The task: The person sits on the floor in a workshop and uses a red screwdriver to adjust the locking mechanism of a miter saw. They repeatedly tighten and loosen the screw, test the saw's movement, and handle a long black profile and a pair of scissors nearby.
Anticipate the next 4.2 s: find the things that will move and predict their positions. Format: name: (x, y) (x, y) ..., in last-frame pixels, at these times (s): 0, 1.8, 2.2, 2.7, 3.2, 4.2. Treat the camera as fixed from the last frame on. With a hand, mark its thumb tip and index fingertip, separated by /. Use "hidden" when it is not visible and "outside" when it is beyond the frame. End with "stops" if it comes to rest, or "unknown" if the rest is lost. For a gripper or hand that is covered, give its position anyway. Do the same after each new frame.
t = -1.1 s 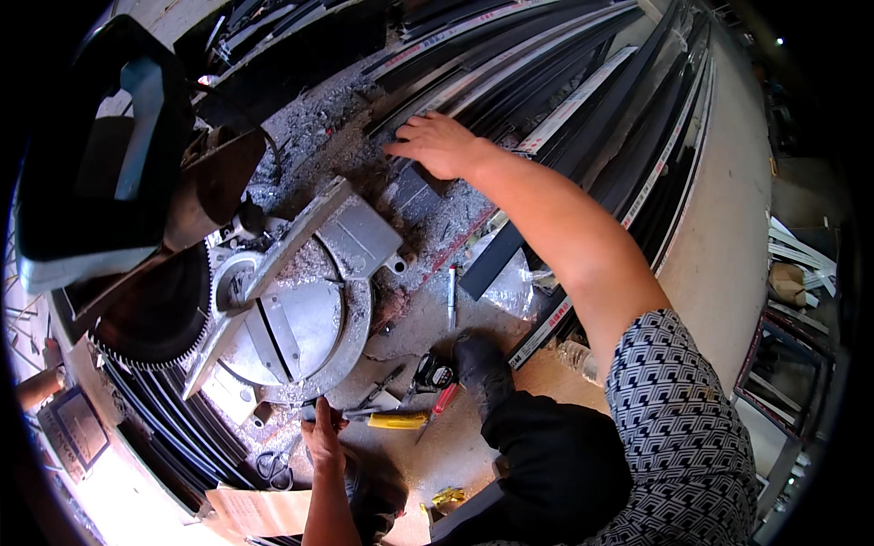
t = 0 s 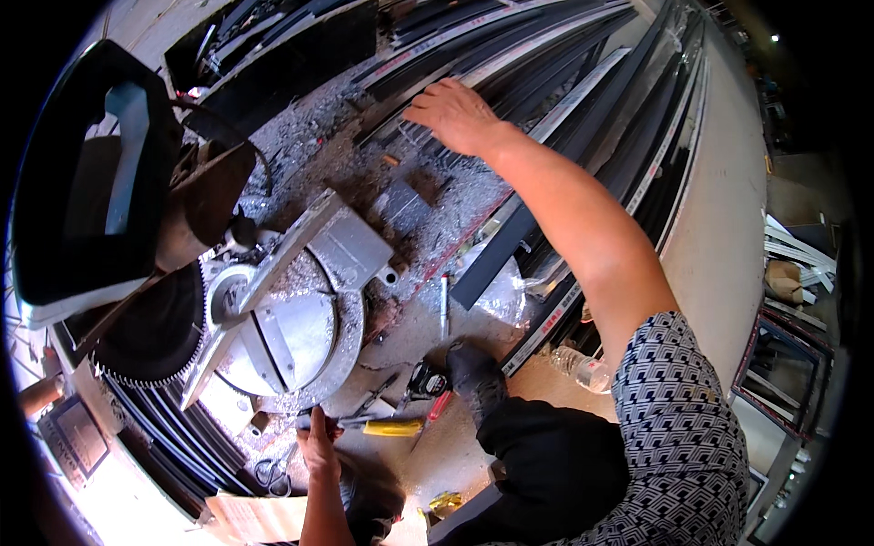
left hand: (315, 406)/(325, 426) (305, 414)/(309, 435) (308, 412)/(316, 428) (319, 408)/(323, 424) (320, 407)/(328, 422) (329, 417)/(331, 426)
right hand: (430, 118)/(410, 116) (444, 302)/(452, 296) (450, 305)/(463, 299) (440, 300)/(452, 297) (422, 259)/(431, 261) (267, 64)/(268, 46)

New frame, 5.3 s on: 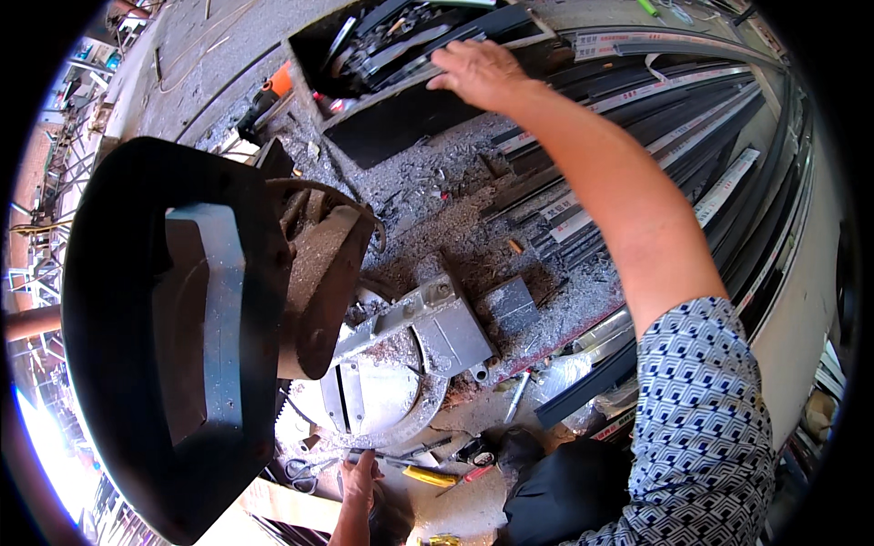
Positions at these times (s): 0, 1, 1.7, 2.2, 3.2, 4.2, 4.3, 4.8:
miter saw: (335, 341) (320, 338) (329, 335) (324, 326) (313, 347) (313, 344) (314, 346) (314, 352)
wooden board: (505, 358) (505, 358) (480, 388) (457, 382) (417, 389) (405, 383) stops
yellow pencil: hidden hidden hidden (479, 415) (461, 352) (453, 436) stops
left hand: (372, 451)/(373, 461) (367, 451)/(365, 468) (317, 450)/(334, 465) (285, 438)/(302, 458) (281, 439)/(300, 456) (280, 439)/(298, 442) (279, 438)/(297, 446) (282, 442)/(296, 450)
right hand: (432, 83)/(443, 64) (547, 304)/(550, 283) (510, 410)/(511, 393) (512, 389)/(504, 382) (484, 358)/(483, 345) (472, 444)/(476, 439) (469, 439)/(472, 431) (491, 368)/(478, 339)

